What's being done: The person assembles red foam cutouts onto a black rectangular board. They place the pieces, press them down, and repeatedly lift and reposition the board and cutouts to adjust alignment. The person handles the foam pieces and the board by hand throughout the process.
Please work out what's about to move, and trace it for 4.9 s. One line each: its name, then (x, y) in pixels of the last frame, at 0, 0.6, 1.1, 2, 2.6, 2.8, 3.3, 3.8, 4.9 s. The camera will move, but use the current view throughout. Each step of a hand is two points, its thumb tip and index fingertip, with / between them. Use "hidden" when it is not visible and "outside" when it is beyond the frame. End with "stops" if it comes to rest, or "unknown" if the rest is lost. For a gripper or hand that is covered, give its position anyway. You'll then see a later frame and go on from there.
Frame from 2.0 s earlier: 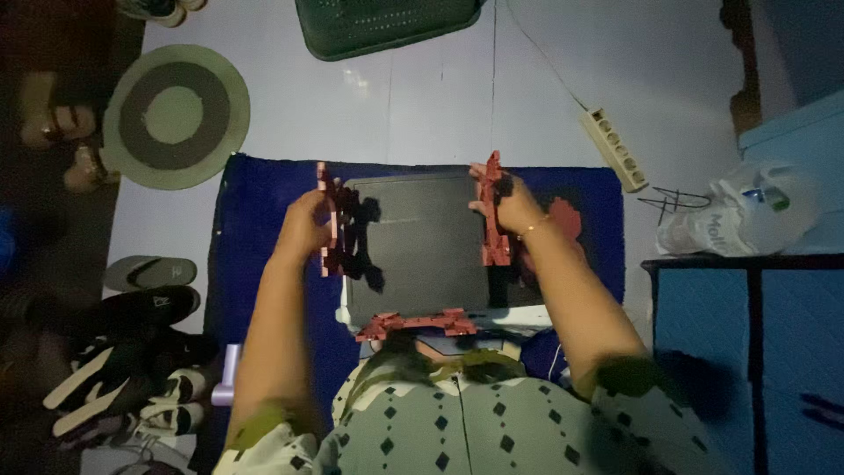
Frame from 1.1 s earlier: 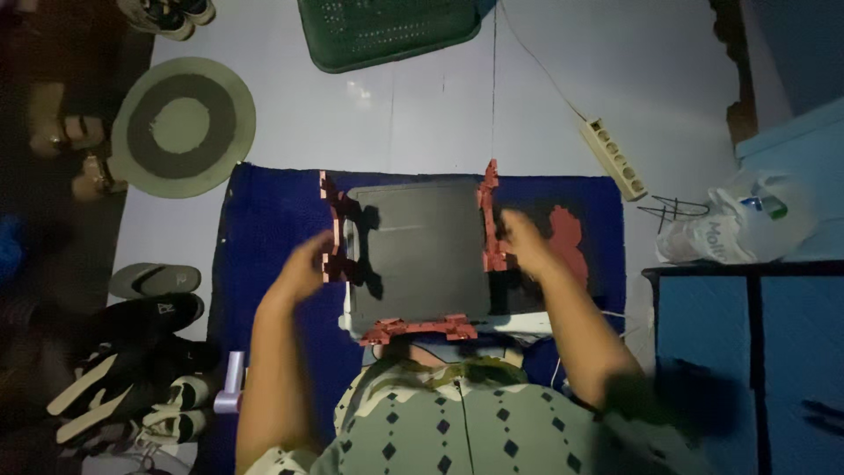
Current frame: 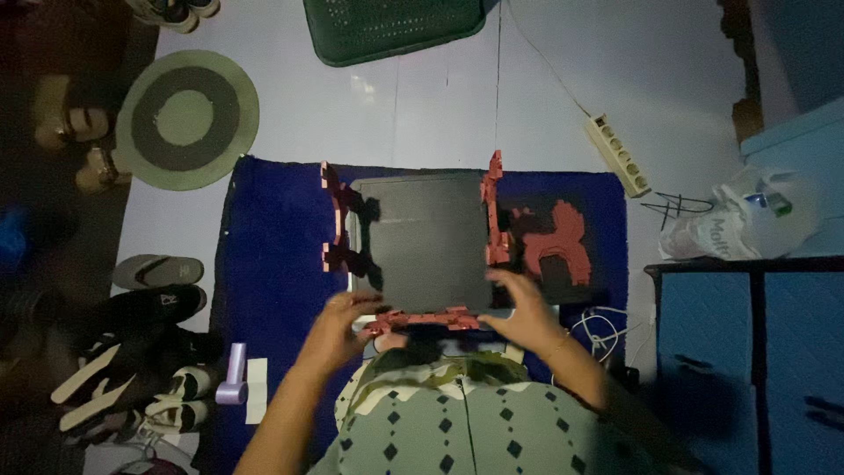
black square board with edge slots: (557, 247) (557, 247) (557, 247) (552, 251) (565, 243) (569, 242) (585, 251) (608, 243) (616, 265)
red X-shaped cutout: (555, 245) (555, 245) (555, 245) (555, 245) (569, 240) (569, 245) (579, 254) (589, 254) (602, 279)
stack of red X-shaped cutouts: (551, 243) (551, 243) (551, 243) (551, 243) (566, 234) (558, 239) (562, 237) (545, 246) (545, 246)
left hand: (371, 336)/(380, 303) (379, 323)/(383, 314) (380, 330)/(382, 301) (489, 355)/(480, 357) (484, 353)/(469, 356) (484, 351)/(466, 359) (479, 358)/(464, 357) (475, 355)/(461, 352) (571, 369)/(586, 343)
right hand: (484, 321)/(489, 276) (469, 324)/(457, 307) (467, 349)/(457, 318) (592, 259)/(606, 261) (614, 256)/(619, 262) (623, 259)/(625, 262) (638, 267)/(640, 272) (668, 264)/(680, 272) (725, 285)/(751, 266)

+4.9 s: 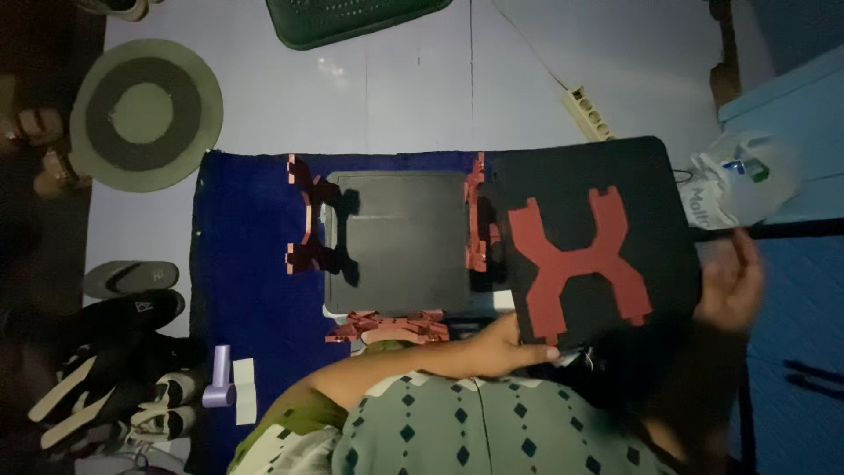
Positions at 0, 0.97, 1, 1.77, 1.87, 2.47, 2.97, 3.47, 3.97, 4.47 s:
black square board with edge slots: (593, 244) (361, 130) (345, 130) (374, 183) (387, 188) (394, 228) (385, 247) (390, 238) (389, 200) (393, 189)
red X-shaped cutout: (578, 261) (625, 175) (606, 190) hidden hidden hidden (518, 240) (518, 240) hidden hidden
left hand: (552, 353)/(567, 326) (349, 303)/(324, 263) (332, 299)/(309, 259) (296, 317)/(306, 263) (303, 318)/(312, 263) (313, 304)/(306, 262) (319, 343)/(303, 297) (332, 302)/(317, 257) (356, 248)/(348, 222) (315, 289)/(305, 278)
right hand: (704, 257)/(730, 235) (636, 213)/(648, 210) (602, 216)/(618, 213) (574, 207)/(556, 196) (577, 220)/(540, 193) (465, 291)/(489, 222) (462, 314)/(488, 248) (480, 283)/(482, 253) (498, 220)/(472, 223) (523, 236)/(511, 221)

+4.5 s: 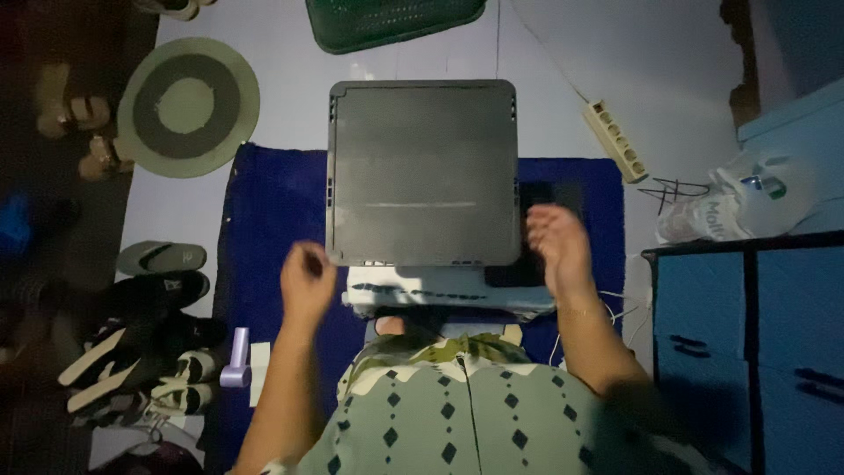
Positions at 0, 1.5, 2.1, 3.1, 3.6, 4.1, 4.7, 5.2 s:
left hand: (343, 264)/(335, 252) (453, 266)/(455, 256) (453, 275)/(453, 261) (455, 266)/(455, 264) (454, 264)/(457, 261) (458, 252)/(456, 246) (461, 253)/(455, 252) (446, 276)/(441, 272)
right hand: (543, 221)/(532, 209) (495, 231)/(500, 212) (496, 235)/(503, 215) (500, 227)/(505, 209) (497, 226)/(503, 210) (494, 228)/(502, 211) (484, 239)/(487, 222) (481, 237)/(484, 214)

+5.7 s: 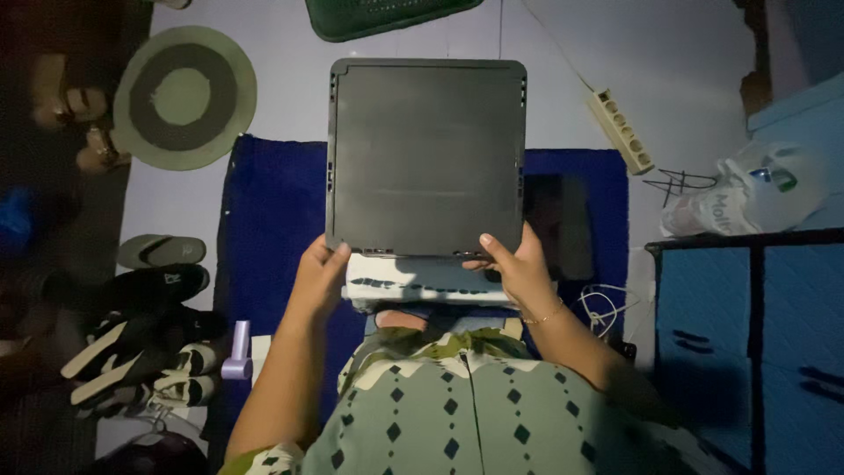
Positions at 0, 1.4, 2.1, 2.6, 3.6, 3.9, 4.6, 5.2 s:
black square board with edge slots: (426, 158) (420, 159) (415, 161) (409, 163) (406, 170) stops
left hand: (345, 249)/(352, 232) (370, 263)/(369, 252) (353, 252)/(354, 248) (322, 233)/(287, 222) (453, 276)/(480, 220) (454, 275)/(482, 223) (456, 279)/(483, 224) (488, 273)/(485, 215)
right hand: (485, 236)/(490, 215) (392, 268)/(378, 252) (489, 194)/(478, 186) (492, 236)/(497, 197) (493, 241)/(498, 210) (495, 243)/(491, 211) (496, 217)/(486, 216) (515, 177)/(529, 137)

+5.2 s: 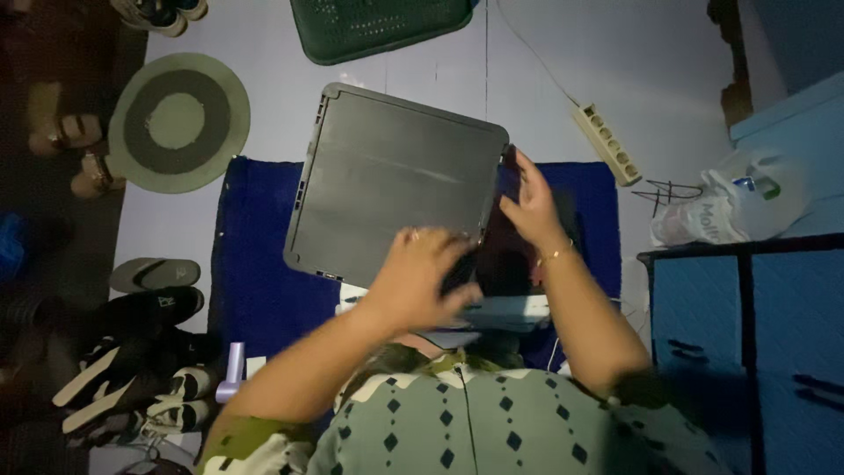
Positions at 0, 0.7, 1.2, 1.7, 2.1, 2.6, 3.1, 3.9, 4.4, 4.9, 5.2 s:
black tiered rack with red supports: hidden hidden hidden hidden hidden hidden (327, 203) (376, 201) stops
black square board with edge slots: (397, 191) (391, 194) (391, 196) (393, 203) (392, 202) (395, 203) (436, 208) (500, 167) (507, 171) (502, 177) (496, 181)
left hand: (473, 292)/(468, 235) (497, 145)/(478, 124) (498, 151)/(478, 132) (499, 152)/(476, 133) (485, 154)/(467, 106) (298, 189)/(315, 188) (328, 197)/(344, 202) (452, 207)/(449, 188) (465, 214)/(458, 193) (467, 216)/(463, 195) (455, 214)/(449, 198)
right hand: (500, 194)/(511, 155) (497, 182)/(500, 149) (516, 158)/(502, 154) (501, 168)/(499, 158) (498, 165)/(496, 154) (500, 167)/(497, 153) (518, 163)/(511, 144) (464, 246)/(481, 185) (491, 248)/(498, 203) (486, 255)/(503, 214) (464, 266)/(489, 218)

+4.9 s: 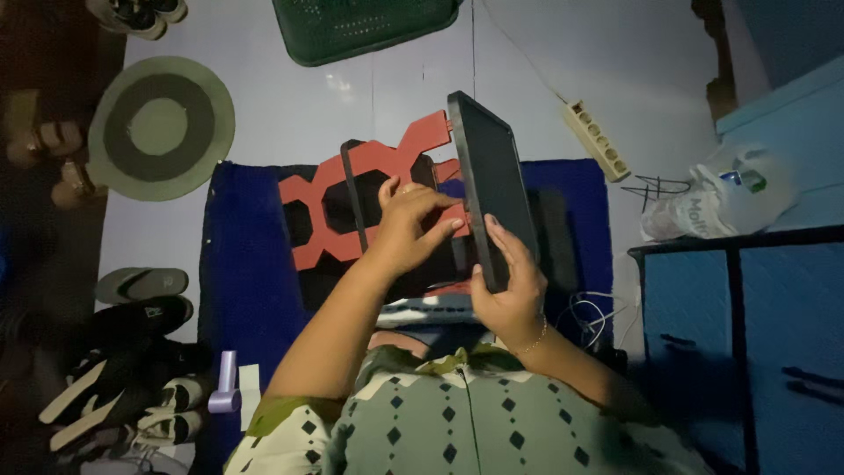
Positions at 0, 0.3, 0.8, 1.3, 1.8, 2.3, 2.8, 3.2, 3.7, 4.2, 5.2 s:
black tiered rack with red supports: (369, 218) (364, 215) (368, 219) (372, 217) (367, 215) (367, 213) (382, 230) (398, 250) (401, 258) stops
black square board with edge slots: (493, 187) (487, 191) (497, 191) (498, 191) (489, 192) (488, 193) (506, 218) (521, 228) (525, 232) (520, 230) (527, 233)
left hand: (459, 226)/(454, 205) (447, 225)/(440, 208) (449, 226)/(442, 215) (453, 228)/(449, 216) (442, 220)/(440, 216) (445, 224)/(443, 219) (443, 173)/(436, 125) (477, 192)/(469, 148) (489, 205)/(476, 158) (487, 211)/(471, 166) (491, 215)/(473, 172)
right hand: (479, 266)/(495, 225) (457, 278)/(481, 230) (474, 276)/(495, 238) (471, 276)/(495, 246) (456, 274)/(480, 225) (454, 275)/(469, 228) (471, 297)/(489, 257) (490, 222)/(522, 166) (502, 198)/(516, 162) (498, 212)/(507, 176) (511, 211)/(523, 179)

